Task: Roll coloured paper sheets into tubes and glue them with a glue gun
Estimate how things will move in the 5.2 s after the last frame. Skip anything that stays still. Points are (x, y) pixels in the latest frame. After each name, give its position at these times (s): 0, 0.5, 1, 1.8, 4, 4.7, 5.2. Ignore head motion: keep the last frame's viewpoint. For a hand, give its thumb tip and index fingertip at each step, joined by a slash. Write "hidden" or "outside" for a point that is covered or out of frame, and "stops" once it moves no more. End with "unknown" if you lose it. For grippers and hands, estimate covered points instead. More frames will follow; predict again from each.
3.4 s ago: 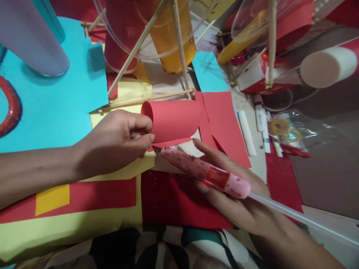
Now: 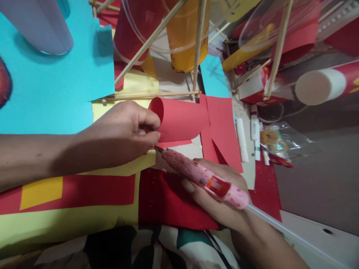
red paper tube: (179, 120) (179, 120) (179, 120) (178, 120) (182, 122) (183, 125) (186, 126)
pink glue gun: (204, 177) (207, 179) (210, 178) (217, 176) (292, 178) (273, 177) (310, 191)
left hand: (153, 136)/(145, 149) (153, 136)/(146, 150) (154, 137)/(146, 151) (153, 137)/(145, 149) (158, 139)/(149, 150) (161, 139)/(152, 152) (156, 143)/(140, 157)
right hand: (182, 178)/(179, 180) (183, 177)/(181, 180) (184, 178)/(173, 164) (191, 175)/(181, 159) (253, 173)/(270, 175) (266, 159)/(262, 152) (191, 147)/(195, 146)

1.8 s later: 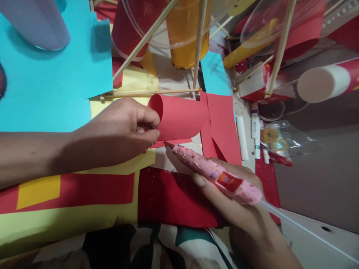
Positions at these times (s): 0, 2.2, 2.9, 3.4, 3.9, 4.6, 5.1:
red paper tube: (178, 118) (181, 120) (182, 123) (186, 124) (187, 128) (188, 123) (193, 126)
pink glue gun: (217, 175) (292, 177) (274, 175) (313, 190) stops
left hand: (152, 135)/(144, 148) (157, 137)/(147, 148) (160, 137)/(151, 150) (155, 141)/(139, 155) (151, 143)/(138, 157) (144, 144)/(136, 141) (159, 133)/(151, 142)
right hand: (190, 174)/(180, 157) (253, 171)/(269, 174) (266, 157)/(263, 150) (191, 145)/(195, 144) (186, 153)/(188, 149) (190, 147)/(199, 149) (205, 144)/(205, 146)

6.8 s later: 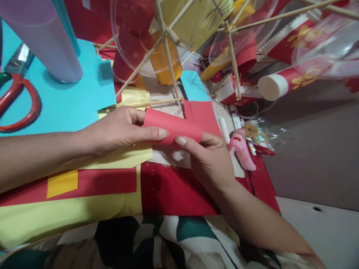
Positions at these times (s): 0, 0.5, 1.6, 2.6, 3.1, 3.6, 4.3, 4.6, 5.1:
red paper tube: (173, 128) (163, 121) (166, 122) (177, 134) (185, 132) (183, 133) (181, 136) (186, 137) (184, 133)
left hand: (173, 136)/(176, 135) (164, 127)/(162, 129) (166, 130)/(166, 128) (174, 143)/(178, 138) (170, 144)/(162, 149) (166, 142)/(157, 148) (178, 145)/(176, 143) (187, 144)/(183, 141) (192, 139)/(183, 132)
right hand: (175, 140)/(178, 133) (228, 112)/(207, 117) (217, 115)/(212, 121) (175, 141)/(175, 133) (186, 134)/(189, 130) (182, 137)/(180, 135) (181, 138)/(174, 134) (188, 137)/(177, 134) (199, 132)/(178, 127)

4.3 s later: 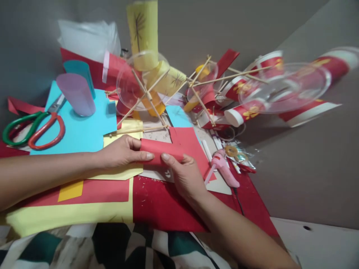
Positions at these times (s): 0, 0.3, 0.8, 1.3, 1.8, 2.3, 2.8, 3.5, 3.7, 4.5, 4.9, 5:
red paper tube: (162, 153) (164, 153) (163, 150) (163, 151) (165, 154) (166, 154) (157, 144) (156, 146) (158, 147) (163, 151) stops
left hand: (158, 158)/(159, 158) (161, 157)/(162, 157) (166, 154)/(164, 150) (166, 156)/(165, 151) (167, 160)/(169, 154) (172, 163)/(175, 154) (159, 149)/(151, 144) (157, 152)/(148, 149) unknown
right hand: (162, 155)/(159, 152) (165, 154)/(160, 152) (170, 150)/(161, 147) (172, 149)/(162, 150) (168, 156)/(158, 150) (170, 154)/(158, 151) (223, 122)/(209, 128) (234, 112)/(229, 103) (190, 130)/(193, 125) (168, 154)/(161, 150) (169, 151)/(161, 148) (169, 151)/(162, 146)

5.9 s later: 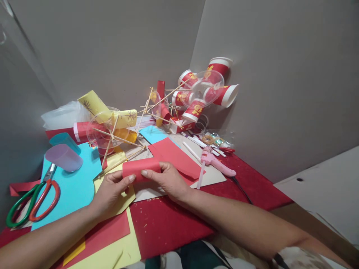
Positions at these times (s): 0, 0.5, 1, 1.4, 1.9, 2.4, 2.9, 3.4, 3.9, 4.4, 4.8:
left hand: (137, 176)/(137, 179) (139, 176)/(140, 175) (140, 178)/(139, 179) (135, 173)/(130, 188) (134, 171)/(132, 184) (134, 172)/(134, 181) (134, 172)/(135, 178) (134, 170)/(136, 171) (138, 174)/(138, 178) (142, 178)/(140, 181) (143, 179)/(141, 182)
right hand: (142, 172)/(139, 171) (141, 174)/(138, 172) (141, 175)/(137, 174) (143, 173)/(142, 173) (145, 172)/(143, 170) (143, 177)/(142, 172) (147, 168)/(148, 179) (147, 169)/(152, 178) (143, 173)/(143, 175) (142, 175)/(142, 175) (141, 176)/(143, 177)

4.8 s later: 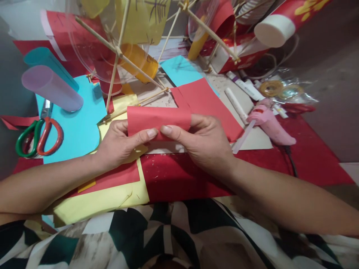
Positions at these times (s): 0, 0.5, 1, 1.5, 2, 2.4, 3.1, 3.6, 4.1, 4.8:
red paper tube: (159, 123) (159, 114) (157, 117) (160, 118) (166, 117) (167, 118) (159, 118) (150, 119) (152, 123) (166, 117)
left hand: (161, 130)/(157, 134) (152, 122)/(152, 125) (156, 124)/(152, 133) (155, 123)/(153, 129) (153, 122)/(150, 131) (151, 118)/(147, 134) (154, 125)/(150, 125) (152, 129)/(149, 132) (156, 132)/(148, 132) (146, 117)/(150, 116)
right hand: (160, 126)/(161, 128) (164, 122)/(163, 118) (162, 125)/(160, 123) (164, 122)/(163, 120) (166, 120)/(165, 120) (164, 124)/(161, 120) (164, 126)/(162, 121) (158, 134)/(154, 123) (177, 119)/(171, 139) (178, 112)/(180, 126)

